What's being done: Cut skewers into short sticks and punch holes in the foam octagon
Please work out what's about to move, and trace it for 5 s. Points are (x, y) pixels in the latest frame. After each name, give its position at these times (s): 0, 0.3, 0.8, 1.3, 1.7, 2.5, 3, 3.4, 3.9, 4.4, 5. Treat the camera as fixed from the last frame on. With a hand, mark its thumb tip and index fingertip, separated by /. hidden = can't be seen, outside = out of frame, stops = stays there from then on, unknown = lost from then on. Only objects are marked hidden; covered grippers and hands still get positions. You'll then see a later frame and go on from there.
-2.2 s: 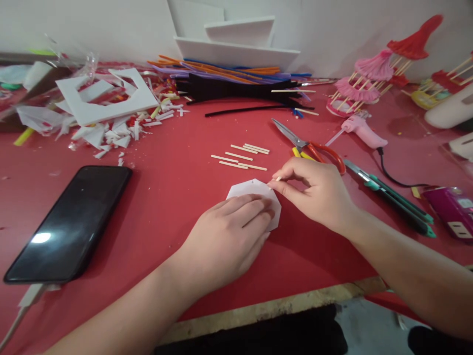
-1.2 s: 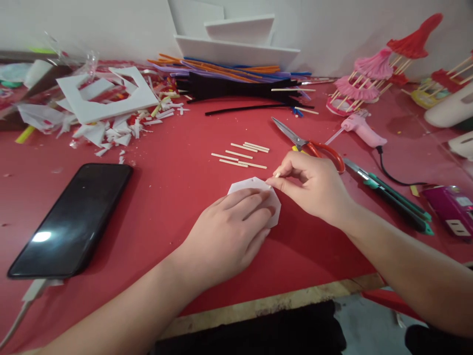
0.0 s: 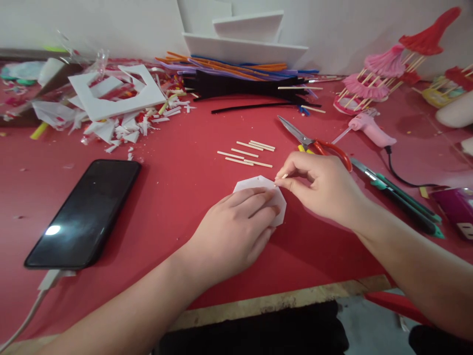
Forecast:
white foam octagon: (259, 201) (258, 201) (259, 201) (259, 201) (259, 201) (257, 200) (255, 198) (254, 192) stops
short wooden stick: (282, 180) (279, 181) (280, 180) (280, 180) (280, 181) (296, 161) (286, 177) (285, 180) (286, 185) stops
left hand: (271, 227)/(282, 214) (272, 226)/(282, 213) (272, 227)/(280, 214) (274, 227)/(280, 215) (275, 227)/(280, 215) (264, 227)/(278, 205) (267, 224)/(275, 211) (257, 222)/(276, 208) stops
right hand: (282, 180)/(283, 184) (279, 180)/(282, 184) (280, 180)/(282, 183) (278, 182)/(283, 185) (280, 182)/(281, 183) (298, 163)/(292, 151) (283, 178)/(281, 176) (286, 182)/(284, 173) (286, 185)/(280, 185) (286, 188)/(284, 186) (286, 188)/(285, 186)

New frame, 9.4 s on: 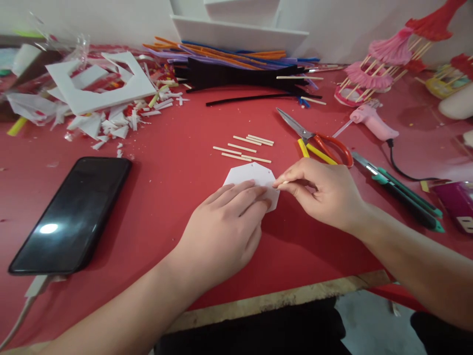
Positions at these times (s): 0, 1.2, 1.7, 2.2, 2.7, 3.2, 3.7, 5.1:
white foam octagon: (251, 189) (252, 190) (251, 194) (258, 203) (265, 202) stops
short wooden stick: (282, 184) (290, 183) (298, 153) (292, 163) (286, 171) (280, 172) stops
left hand: (258, 218)/(276, 202) (255, 216)/(265, 205) (270, 228)/(270, 196) (273, 227)/(262, 192) (265, 229)/(262, 192) (267, 228)/(272, 203) stops
right hand: (283, 185)/(284, 188) (285, 186)/(290, 183) (301, 154)/(295, 139) (294, 164)/(289, 156) (287, 171)/(283, 169) (282, 172)/(277, 170) stops

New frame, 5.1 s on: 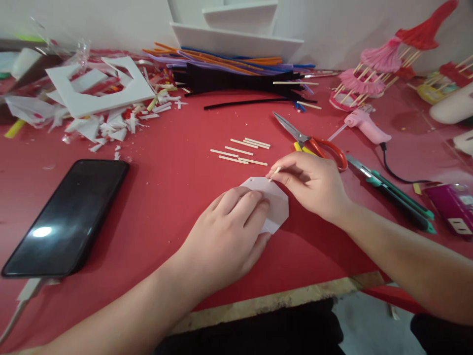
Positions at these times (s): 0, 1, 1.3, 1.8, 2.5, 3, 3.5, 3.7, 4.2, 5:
white foam octagon: (262, 204) (262, 204) (262, 204) (262, 204) (262, 204) (263, 204) (263, 204) (262, 204) (256, 200) (251, 198)
short wooden stick: (275, 174) (273, 174) (273, 174) (275, 175) (274, 175) (275, 175) (275, 175) (275, 175) (301, 156) (278, 180)
right hand: (274, 175)/(274, 175) (277, 174)/(272, 168) (276, 174)/(274, 171) (276, 178)/(276, 175) (277, 177)/(276, 175) (275, 178)/(277, 175) (277, 177)/(276, 175) (275, 178)/(276, 175) (300, 160)/(301, 150) (281, 181)/(273, 182)

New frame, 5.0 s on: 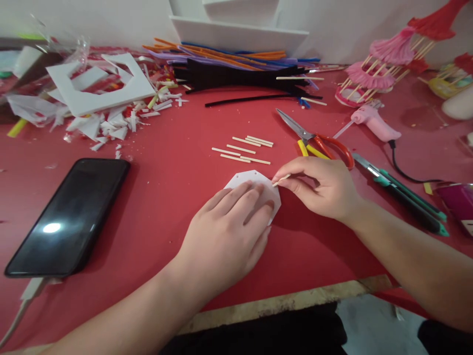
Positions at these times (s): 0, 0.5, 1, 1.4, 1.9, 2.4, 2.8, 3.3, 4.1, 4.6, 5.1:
short wooden stick: (282, 179) (281, 179) (289, 164) (291, 162) (278, 189) (278, 191) (284, 173) (281, 177) stops
right hand: (284, 181)/(276, 181) (283, 180)/(276, 181) (289, 156)/(288, 156) (291, 152)/(290, 156) (280, 191)/(273, 181) (277, 195)/(277, 190) (286, 177)/(287, 170) (282, 181)/(282, 176) (283, 180)/(281, 177) (282, 180)/(279, 179) (283, 182)/(276, 181)

